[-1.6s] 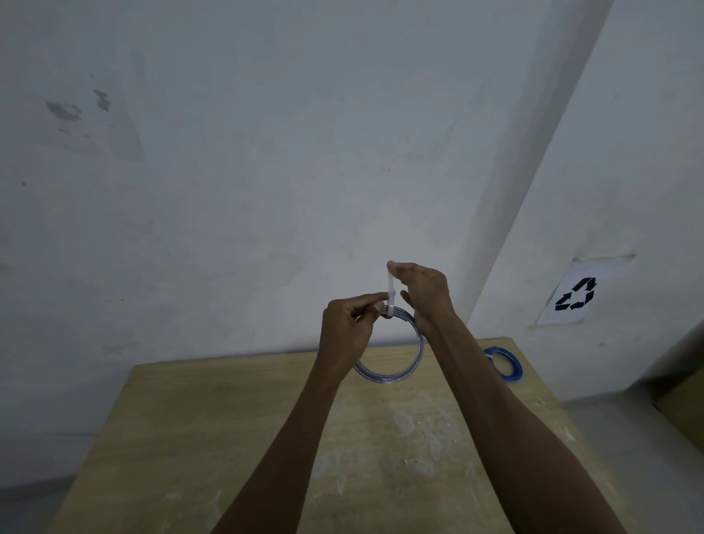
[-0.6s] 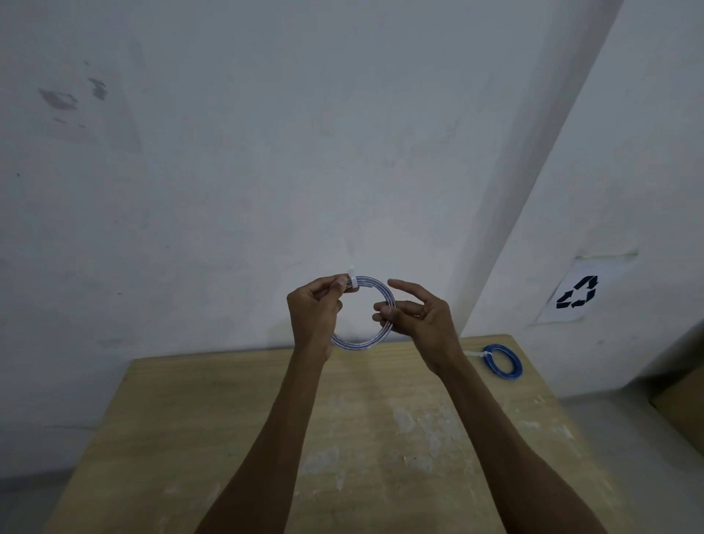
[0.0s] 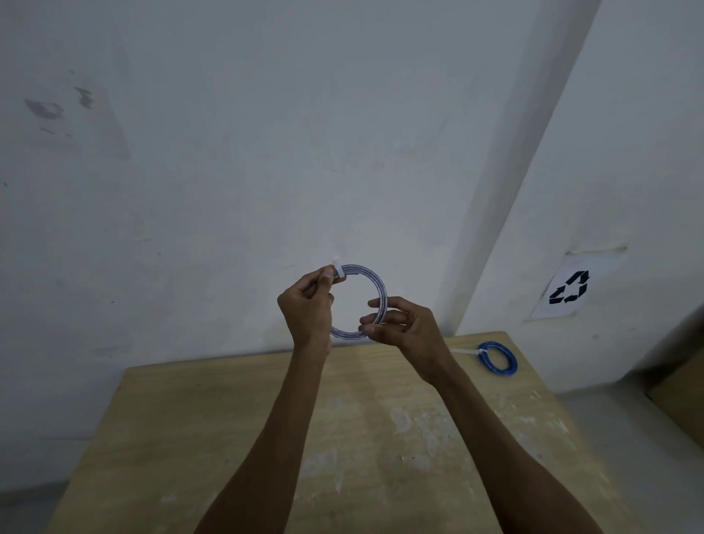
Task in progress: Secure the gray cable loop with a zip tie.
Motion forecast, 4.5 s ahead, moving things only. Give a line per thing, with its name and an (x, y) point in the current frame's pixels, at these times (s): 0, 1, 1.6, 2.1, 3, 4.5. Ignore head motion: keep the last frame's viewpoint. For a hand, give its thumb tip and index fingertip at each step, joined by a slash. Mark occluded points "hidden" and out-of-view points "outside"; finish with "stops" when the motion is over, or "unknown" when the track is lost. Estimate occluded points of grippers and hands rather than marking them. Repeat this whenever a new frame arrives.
gray coiled cable: (355, 302) (365, 300) (371, 306) (377, 315) stops
white zip tie: (339, 269) (349, 267) (358, 271) (373, 280) stops
left hand: (328, 273)/(333, 268) (339, 273)/(343, 267) (347, 275)/(352, 271) (358, 280)/(364, 277) (351, 283)/(365, 281) (370, 284)/(370, 280)
right hand: (366, 327)/(369, 305) (387, 296)/(379, 295) (393, 285)/(385, 285) (386, 284)/(385, 275) (390, 286)/(385, 275) (386, 290)/(384, 280)

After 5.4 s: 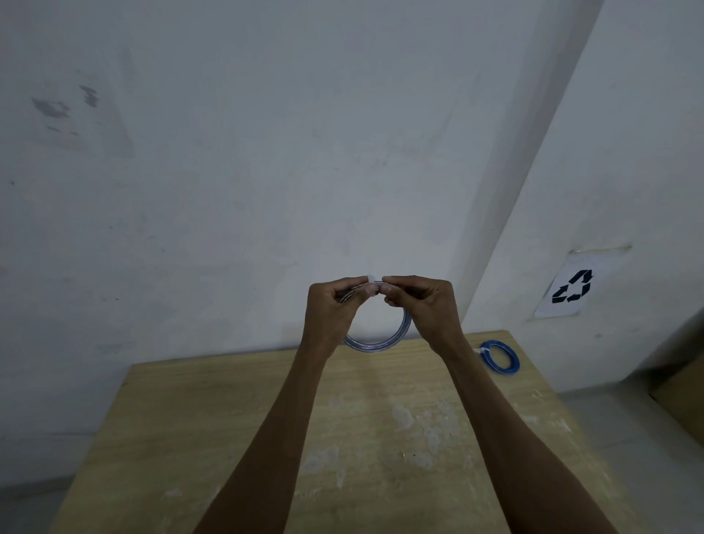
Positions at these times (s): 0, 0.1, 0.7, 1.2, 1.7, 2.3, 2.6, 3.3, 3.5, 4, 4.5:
gray coiled cable: (376, 316) (376, 316) (374, 316) (371, 313) (377, 309) (383, 310) (382, 314) (372, 313) (367, 307) (377, 291) (382, 285)
white zip tie: (372, 281) (371, 279) (369, 278) (369, 276) (369, 266) (377, 260) (383, 259) (367, 280) (359, 273) (375, 260) (377, 254)
left hand: (374, 288)/(375, 275) (372, 286)/(372, 275) (369, 287)/(366, 276) (367, 284)/(364, 275) (366, 278)/(362, 268) (377, 276)/(375, 265) (382, 277)/(381, 272) (359, 277)/(365, 276) (352, 270)/(357, 268) (356, 283)/(359, 271) (361, 285)/(357, 266)
right hand: (388, 287)/(385, 278) (387, 287)/(384, 277) (392, 284)/(385, 279) (385, 286)/(384, 277) (382, 252)/(369, 257) (375, 254)/(370, 250) (384, 252)/(377, 251) (380, 284)/(378, 275) (382, 279)/(379, 273) (401, 285)/(400, 266) (406, 295)/(406, 279)

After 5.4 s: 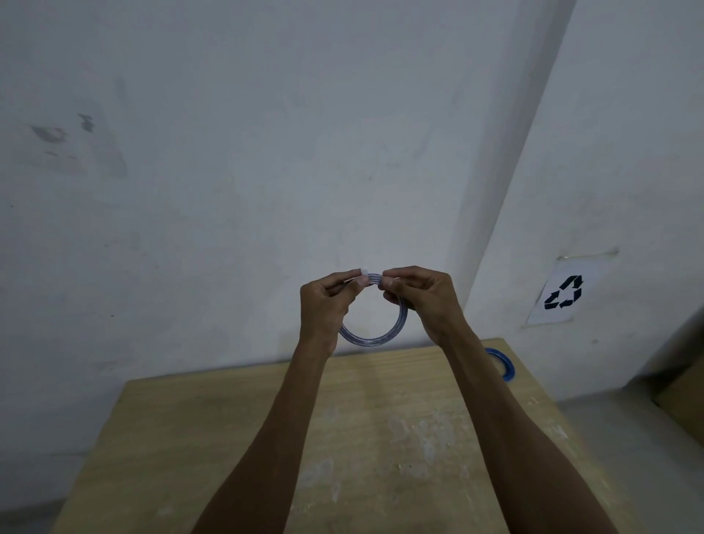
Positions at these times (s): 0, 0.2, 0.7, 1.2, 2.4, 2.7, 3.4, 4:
gray coiled cable: (371, 310) (371, 312) (371, 316) (382, 324) (389, 312) (423, 311) (498, 328) (500, 357)
white zip tie: (364, 274) (368, 277) (367, 281) (380, 277) (385, 281) (417, 282) (482, 313) (487, 351)
left hand: (361, 278)/(361, 273) (356, 276)/(363, 272) (364, 281)/(362, 279) (377, 283)/(379, 287) (372, 287)/(371, 281) (403, 298)/(401, 285) (484, 329)/(476, 318) (494, 360)/(485, 349)
right hand: (387, 283)/(385, 277) (388, 286)/(386, 280) (389, 275)/(383, 279) (377, 263)/(377, 263) (403, 289)/(402, 280) (438, 290)/(436, 280) (514, 335)/(516, 318) (514, 358)/(509, 351)

